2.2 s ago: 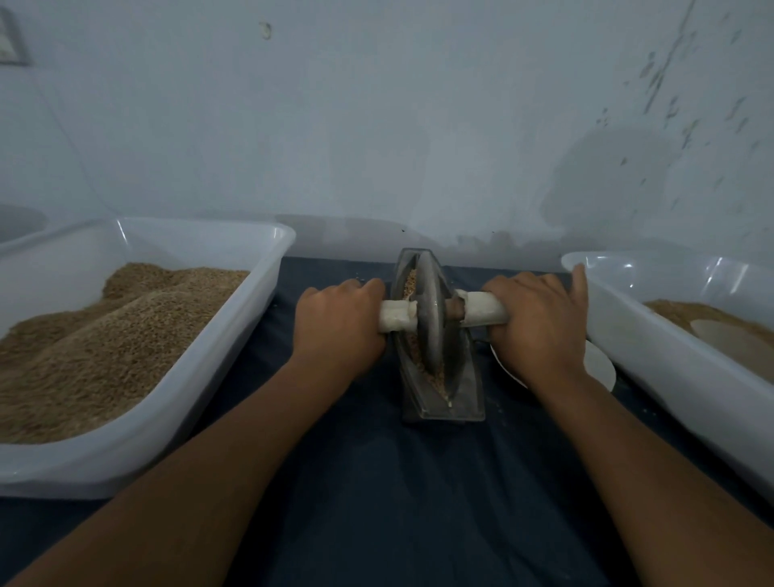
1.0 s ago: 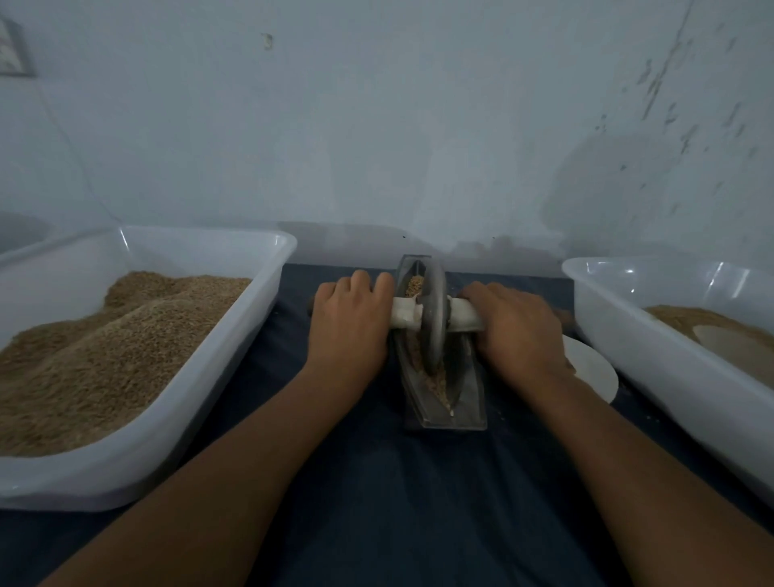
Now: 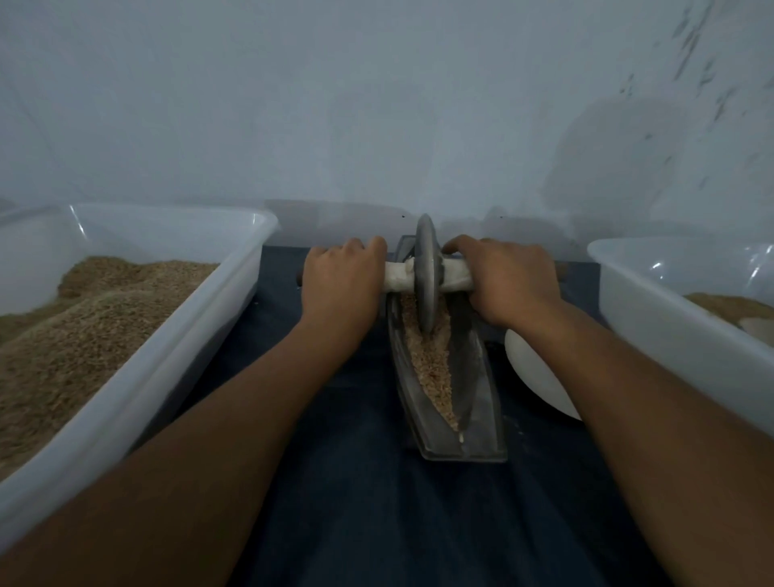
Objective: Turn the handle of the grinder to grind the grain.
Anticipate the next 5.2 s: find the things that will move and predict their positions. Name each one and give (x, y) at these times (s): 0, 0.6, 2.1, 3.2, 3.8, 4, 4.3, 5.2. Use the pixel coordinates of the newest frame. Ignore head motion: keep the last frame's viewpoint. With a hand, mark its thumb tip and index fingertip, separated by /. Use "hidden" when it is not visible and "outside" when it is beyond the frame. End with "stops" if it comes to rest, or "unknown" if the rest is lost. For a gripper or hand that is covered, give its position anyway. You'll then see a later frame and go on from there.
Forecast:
metal grinding wheel with white axle handle: (426, 275) (442, 293) (435, 288) (440, 295) (442, 310) (442, 316) (451, 324) (443, 325)
left hand: (363, 278)/(368, 261) (371, 299)/(378, 268) (365, 284)/(372, 272) (366, 302)/(375, 272) (367, 318)/(375, 287) (365, 324)/(373, 296) (374, 326)/(379, 300) (373, 333)/(370, 311)
right hand: (463, 282)/(447, 242) (474, 303)/(462, 268) (464, 298)/(454, 253) (471, 302)/(454, 263) (479, 313)/(471, 286) (485, 325)/(482, 300) (487, 335)/(481, 307) (483, 339)/(476, 303)

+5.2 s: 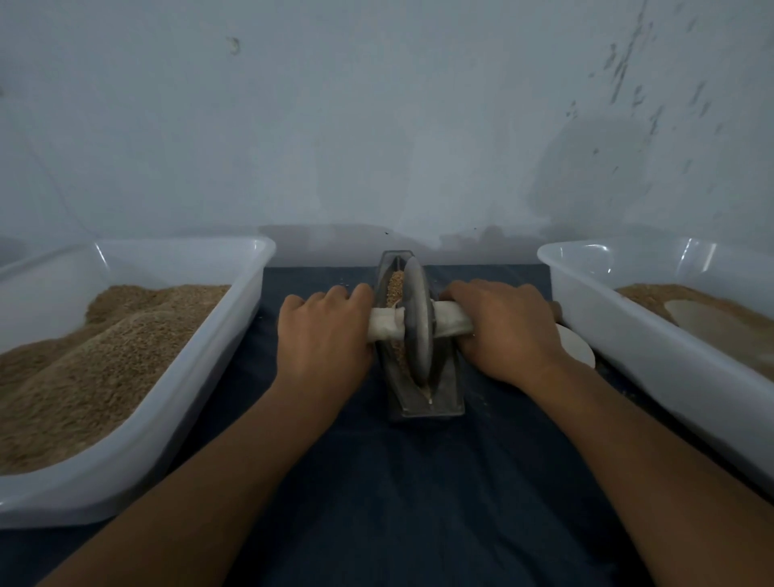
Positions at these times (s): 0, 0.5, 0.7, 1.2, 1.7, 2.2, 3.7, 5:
metal grinding wheel with white axle handle: (418, 321) (421, 314) (417, 310) (419, 305) (414, 294) (417, 285) (421, 315) (419, 314)
left hand: (362, 331)/(358, 312) (359, 323)/(359, 308) (357, 317)/(359, 303) (356, 307)/(362, 294) (357, 292)/(360, 284) (360, 279)/(364, 273) (362, 323)/(361, 302) (364, 324)/(360, 310)
right hand: (452, 330)/(444, 301) (450, 323)/(440, 296) (446, 316)/(438, 292) (450, 313)/(437, 279) (442, 302)/(430, 266) (441, 297)/(425, 259) (453, 321)/(453, 308) (461, 321)/(464, 305)

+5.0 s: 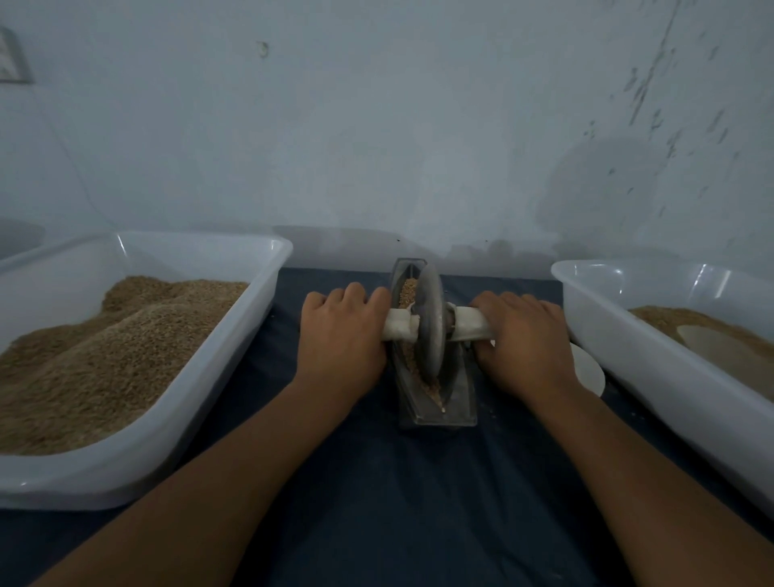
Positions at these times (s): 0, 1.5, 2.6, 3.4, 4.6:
metal grinding wheel with white axle handle: (432, 323) (427, 323) (427, 304) (424, 285) (428, 318)
left hand: (377, 330)/(374, 315) (377, 328)/(379, 308) (374, 305)/(379, 284) (377, 291)/(381, 269) (378, 331)/(382, 301)
right hand: (473, 333)/(477, 317) (469, 325)/(464, 312) (457, 312)/(444, 273) (449, 293)/(435, 257) (455, 323)/(452, 306)

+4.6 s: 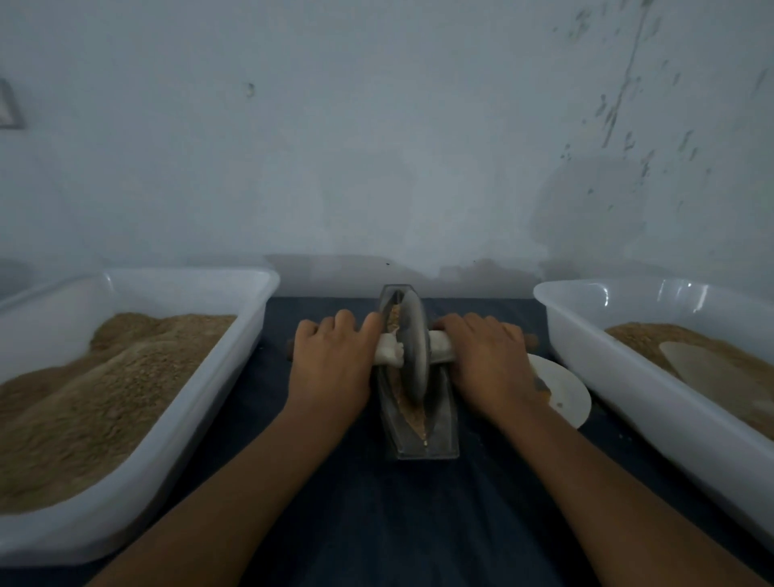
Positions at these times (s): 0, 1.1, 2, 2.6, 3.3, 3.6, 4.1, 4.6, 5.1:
left hand: (365, 361)/(368, 332) (369, 365)/(366, 348) (364, 370)/(362, 356) (365, 344)/(366, 327) (363, 355)/(365, 335) (362, 363)/(360, 341) (364, 375)/(355, 352) (362, 358)/(365, 343) (367, 364)/(367, 315)
right hand: (442, 350)/(438, 333) (456, 367)/(451, 353) (456, 369)/(453, 341) (450, 353)/(452, 335) (446, 351)/(448, 332) (454, 361)/(450, 340) (460, 373)/(461, 348) (463, 359)/(470, 338) (466, 361)/(463, 310)

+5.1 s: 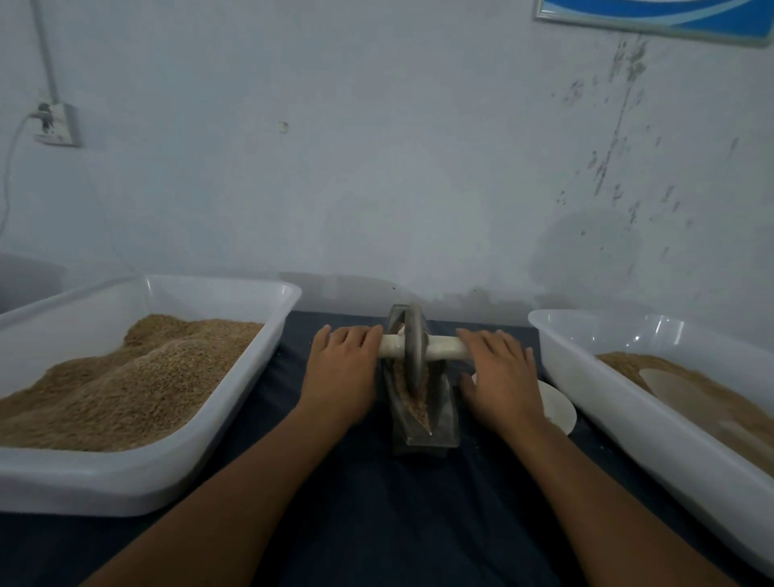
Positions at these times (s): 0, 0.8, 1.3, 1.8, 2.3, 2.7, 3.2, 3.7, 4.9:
metal grinding wheel with white axle handle: (416, 347) (420, 366) (415, 355) (414, 347) (420, 361) (419, 367) (416, 354) (419, 339) (425, 368)
left hand: (376, 370)/(379, 326) (373, 375)/(372, 340) (375, 389)/(381, 340) (376, 369)/(385, 309) (377, 378)/(384, 341) (377, 379)/(376, 356) (372, 375)/(380, 342) (377, 355)/(389, 318) (376, 385)/(384, 342)
right hand: (465, 373)/(463, 327) (467, 375)/(478, 352) (458, 360)/(465, 317) (451, 359)/(461, 304) (458, 374)/(463, 351) (467, 378)/(464, 358) (453, 371)/(452, 328) (448, 363)/(451, 330) (460, 376)/(466, 365)

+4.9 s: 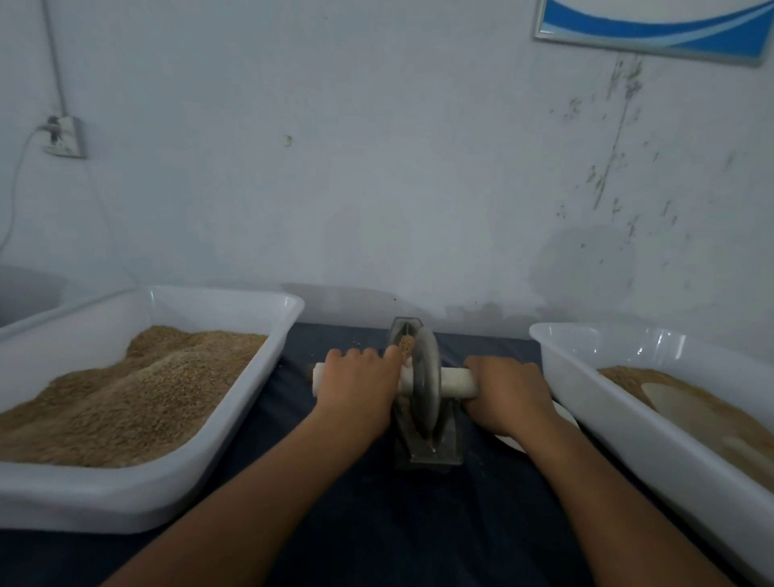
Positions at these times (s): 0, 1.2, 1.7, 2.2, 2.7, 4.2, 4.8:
metal grinding wheel with white axle handle: (427, 381) (419, 348) (419, 357) (424, 373) (426, 380) (423, 366) (419, 358)
left hand: (378, 399)/(386, 355) (378, 353)/(391, 325) (376, 373)/(392, 333) (378, 393)/(392, 347) (380, 379)/(384, 358) (381, 367)/(391, 335) (382, 360)/(391, 337)
right hand: (463, 389)/(468, 379) (451, 359)/(452, 337) (455, 369)/(459, 355) (462, 382)/(464, 372) (466, 388)/(469, 383) (453, 377)/(455, 362) (451, 373)/(451, 351)

